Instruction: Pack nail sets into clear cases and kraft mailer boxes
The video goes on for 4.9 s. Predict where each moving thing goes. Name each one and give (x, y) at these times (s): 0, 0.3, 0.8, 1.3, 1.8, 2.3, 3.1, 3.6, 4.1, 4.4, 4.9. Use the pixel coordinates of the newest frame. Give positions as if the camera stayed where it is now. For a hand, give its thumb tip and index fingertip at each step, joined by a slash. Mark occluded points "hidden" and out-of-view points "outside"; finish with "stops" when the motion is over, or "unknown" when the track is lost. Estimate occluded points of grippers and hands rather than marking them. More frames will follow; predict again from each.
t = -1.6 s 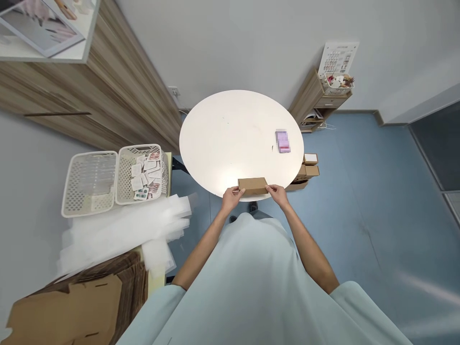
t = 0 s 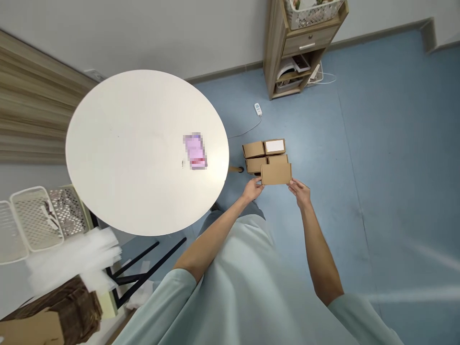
kraft mailer box: (276, 173) (281, 165) stops
white card of press-on nails: hidden hidden hidden hidden hidden hidden hidden hidden hidden (3, 261) outside
left hand: (265, 187)/(265, 178) (271, 177)/(270, 173) (263, 176)/(262, 173) (257, 184)/(259, 179) (188, 221)/(196, 211) (60, 297)/(75, 282) outside outside outside outside outside/(17, 284)
right hand: (290, 181)/(291, 179) (294, 169)/(295, 170) (288, 166)/(291, 167) (277, 174)/(280, 173) (211, 207)/(220, 197) (85, 276)/(101, 259) (27, 244)/(34, 239) (45, 231)/(52, 228) (40, 239)/(45, 241) outside/(20, 255) outside/(27, 284)

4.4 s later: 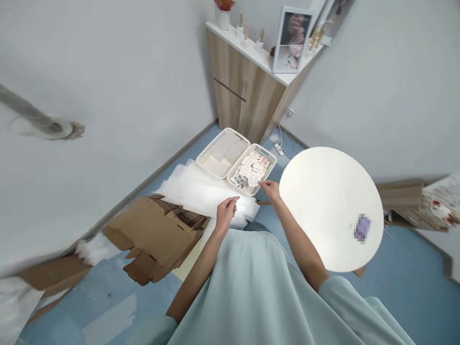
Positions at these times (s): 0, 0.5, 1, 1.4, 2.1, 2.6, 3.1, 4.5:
white card of press-on nails: (254, 181) (302, 215) (333, 224) (334, 219) (334, 224) (330, 222) (332, 221) (334, 225)
left hand: (239, 197)/(241, 198) (299, 214)/(293, 219) (342, 226)/(337, 227) (341, 223)/(328, 214) (340, 225)/(328, 216) (337, 226)/(325, 215) (336, 224)/(321, 211) (338, 230)/(322, 214)
right hand: (258, 180)/(261, 186) (310, 221)/(306, 228) (341, 231)/(332, 234) (340, 228)/(333, 230) (343, 233)/(337, 237) (339, 233)/(333, 235) (340, 233)/(337, 234) (341, 236)/(337, 236)

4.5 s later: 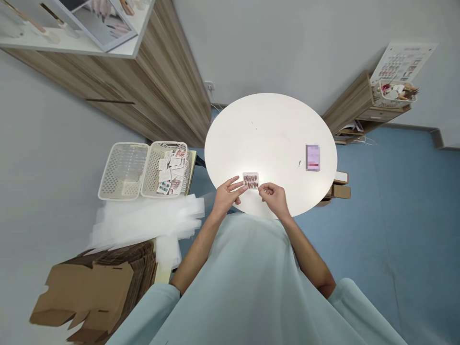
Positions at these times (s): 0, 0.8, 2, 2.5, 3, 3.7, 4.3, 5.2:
white card of press-on nails: (251, 181) (241, 185) hidden hidden hidden (225, 188) stops
clear plastic hinged case: hidden hidden hidden hidden hidden (186, 181) (242, 187) (238, 197)
left hand: (249, 186)/(240, 176) (238, 188)/(232, 183) (153, 189)/(152, 184) (122, 176)/(107, 171) (120, 178)/(90, 173) (182, 192)/(175, 159) (246, 197)/(238, 169) (237, 204)/(238, 188)
right hand: (258, 190)/(257, 192) (241, 194)/(239, 173) (194, 187)/(190, 168) (158, 190)/(153, 169) (159, 193)/(157, 171) (189, 197)/(189, 175) (244, 200)/(247, 189) (238, 209)/(247, 204)

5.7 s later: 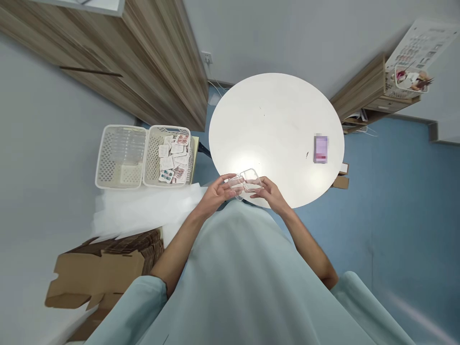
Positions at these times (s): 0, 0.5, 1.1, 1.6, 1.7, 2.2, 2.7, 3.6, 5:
white card of press-on nails: hidden hidden (233, 179) (234, 180) (235, 179) (245, 171) (241, 187) (240, 197) (240, 182)
clear plastic hinged case: (246, 182) (238, 178) (200, 178) (207, 181) (211, 180) (238, 175) (241, 177) (241, 185) (241, 180)
left hand: (237, 191)/(238, 176) (229, 186)/(226, 164) (195, 184)/(192, 170) (203, 186)/(199, 172) (208, 185)/(204, 171) (234, 182)/(233, 162) (237, 184)/(236, 164) (237, 194)/(236, 175) (235, 185)/(232, 176)
right hand: (253, 188)/(254, 186) (244, 168)/(246, 173) (233, 183)/(235, 172) (239, 182)/(238, 176) (242, 179)/(240, 177) (255, 171)/(256, 169) (249, 181)/(246, 179) (251, 162)/(249, 166) (245, 186)/(247, 193)

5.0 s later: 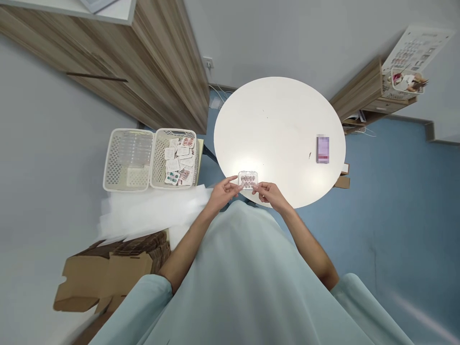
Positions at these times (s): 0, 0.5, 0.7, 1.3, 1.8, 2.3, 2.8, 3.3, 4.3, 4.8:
white card of press-on nails: (248, 181) (238, 178) (237, 178) hidden hidden (238, 177) stops
clear plastic hinged case: (248, 180) (238, 178) stops
white foam wrap sheet: hidden hidden hidden hidden hidden (176, 210) (171, 216) (173, 188) (271, 166) (284, 170)
left hand: (244, 185)/(239, 176) (236, 183)/(231, 180) (237, 182)/(231, 179) (229, 181)/(225, 178) (179, 211)/(174, 205) (173, 207)/(174, 202) (150, 214)/(154, 212) (160, 212)/(174, 197) (283, 178)/(277, 172) (296, 179)/(288, 178)
right hand: (254, 185)/(254, 192) (242, 182)/(245, 190) (241, 182)/(242, 189) (243, 183)/(247, 190) (219, 193)/(222, 195) (203, 201)/(206, 202) (178, 212)/(183, 213) (177, 204)/(186, 189) (293, 173)/(292, 171) (301, 174)/(301, 167)

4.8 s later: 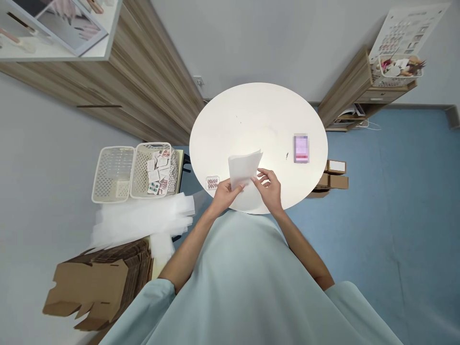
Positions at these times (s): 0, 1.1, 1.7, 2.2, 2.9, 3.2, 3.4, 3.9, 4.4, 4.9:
white card of press-on nails: (213, 183) (213, 183) (213, 183) (213, 183) (213, 183) (213, 183) (216, 184) (225, 185) hidden hidden
clear plastic hinged case: (213, 183) (213, 183) (213, 183) (213, 183) (213, 183) (213, 183) (216, 183) (225, 184) (246, 186) (245, 187)
white foam wrap sheet: (244, 174) (243, 176) (242, 172) (247, 167) (250, 164) stops
left hand: (247, 184)/(246, 183) (218, 172)/(236, 169) (220, 169)/(219, 164) (231, 170)/(228, 173) (234, 180)/(231, 179) (232, 180)/(230, 174) (220, 179)/(220, 172) (222, 192)/(224, 178) (240, 193)/(248, 180) (241, 194)/(246, 180)
right hand: (253, 177)/(256, 171) (241, 181)/(245, 180) (255, 169)/(258, 169) (260, 153)/(262, 157) (262, 184)/(266, 181) (265, 182)/(269, 181) (265, 182)/(270, 181) (267, 185)/(274, 183) (271, 191)/(272, 192) (262, 188)/(261, 189)

